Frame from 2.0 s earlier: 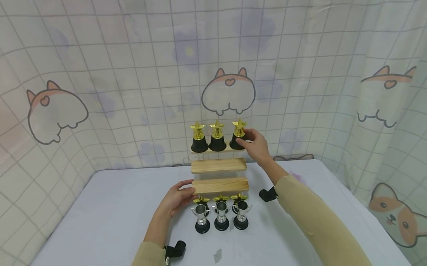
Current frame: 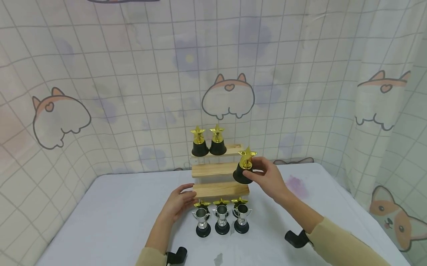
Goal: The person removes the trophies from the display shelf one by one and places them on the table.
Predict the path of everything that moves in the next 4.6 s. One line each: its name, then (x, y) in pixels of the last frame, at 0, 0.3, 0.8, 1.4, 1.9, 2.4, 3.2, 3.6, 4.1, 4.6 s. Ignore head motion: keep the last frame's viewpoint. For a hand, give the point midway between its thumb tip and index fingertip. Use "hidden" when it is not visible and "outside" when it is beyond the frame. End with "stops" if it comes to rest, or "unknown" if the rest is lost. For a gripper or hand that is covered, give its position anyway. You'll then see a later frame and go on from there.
gold star trophy with black base: (245, 166) (244, 171) (243, 177) (236, 188) (231, 195) (225, 211) (216, 234) (215, 240) (210, 246) (207, 249)
right hand: (245, 166) (244, 170) (242, 176) (235, 187) (232, 192) (225, 205) (216, 226) (214, 231) (210, 239) (207, 241)

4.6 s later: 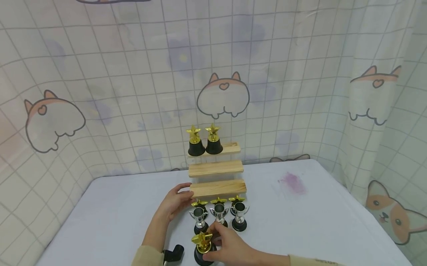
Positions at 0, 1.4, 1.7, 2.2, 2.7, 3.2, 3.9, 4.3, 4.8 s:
right hand: (204, 240) (205, 235) (211, 233) (215, 216) (220, 195) (222, 175) (223, 150) (221, 141) (217, 138)

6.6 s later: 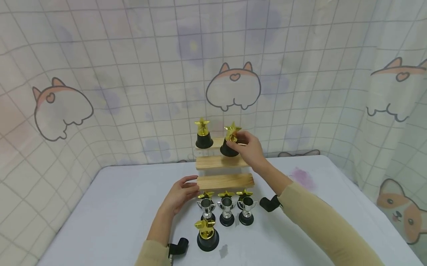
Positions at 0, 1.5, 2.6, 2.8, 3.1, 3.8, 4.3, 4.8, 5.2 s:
gold star trophy with black base: (231, 140) (241, 180) (237, 210) (237, 217) (237, 227) (236, 237) (232, 235) stops
right hand: (229, 138) (239, 178) (235, 205) (234, 211) (233, 220) (233, 229) (229, 228) (227, 227) (232, 224)

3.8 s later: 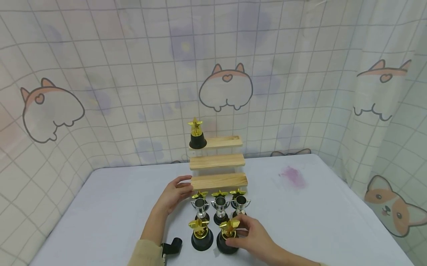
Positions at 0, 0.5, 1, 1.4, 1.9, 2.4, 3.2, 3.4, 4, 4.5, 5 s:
right hand: (226, 228) (222, 227) (221, 226) (225, 223) (234, 210) (237, 185) (225, 164) (224, 159) (215, 144) (208, 135) (202, 131)

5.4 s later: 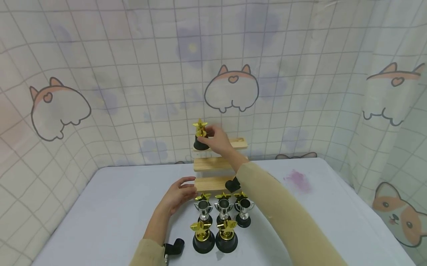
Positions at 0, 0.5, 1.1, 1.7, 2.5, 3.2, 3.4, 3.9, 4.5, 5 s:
gold star trophy with black base: (201, 135) (202, 135) (207, 136) (213, 143) (219, 156) (229, 173) (235, 178) (245, 190) (252, 204) (254, 216)
right hand: (202, 134) (201, 134) (205, 134) (211, 142) (216, 155) (227, 173) (232, 175) (241, 186) (249, 200) (251, 209)

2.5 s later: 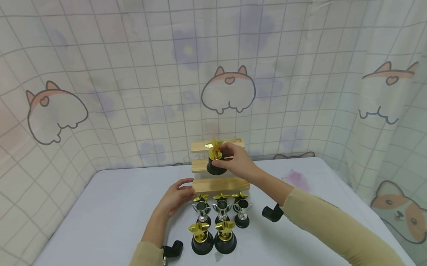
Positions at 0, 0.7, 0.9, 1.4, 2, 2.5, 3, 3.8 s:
gold star trophy with black base: (216, 157) (226, 174) (232, 178) (242, 190) (249, 204) (251, 216) (251, 225) (249, 233)
right hand: (214, 156) (224, 174) (230, 176) (239, 187) (247, 200) (248, 209) (248, 218) (245, 227)

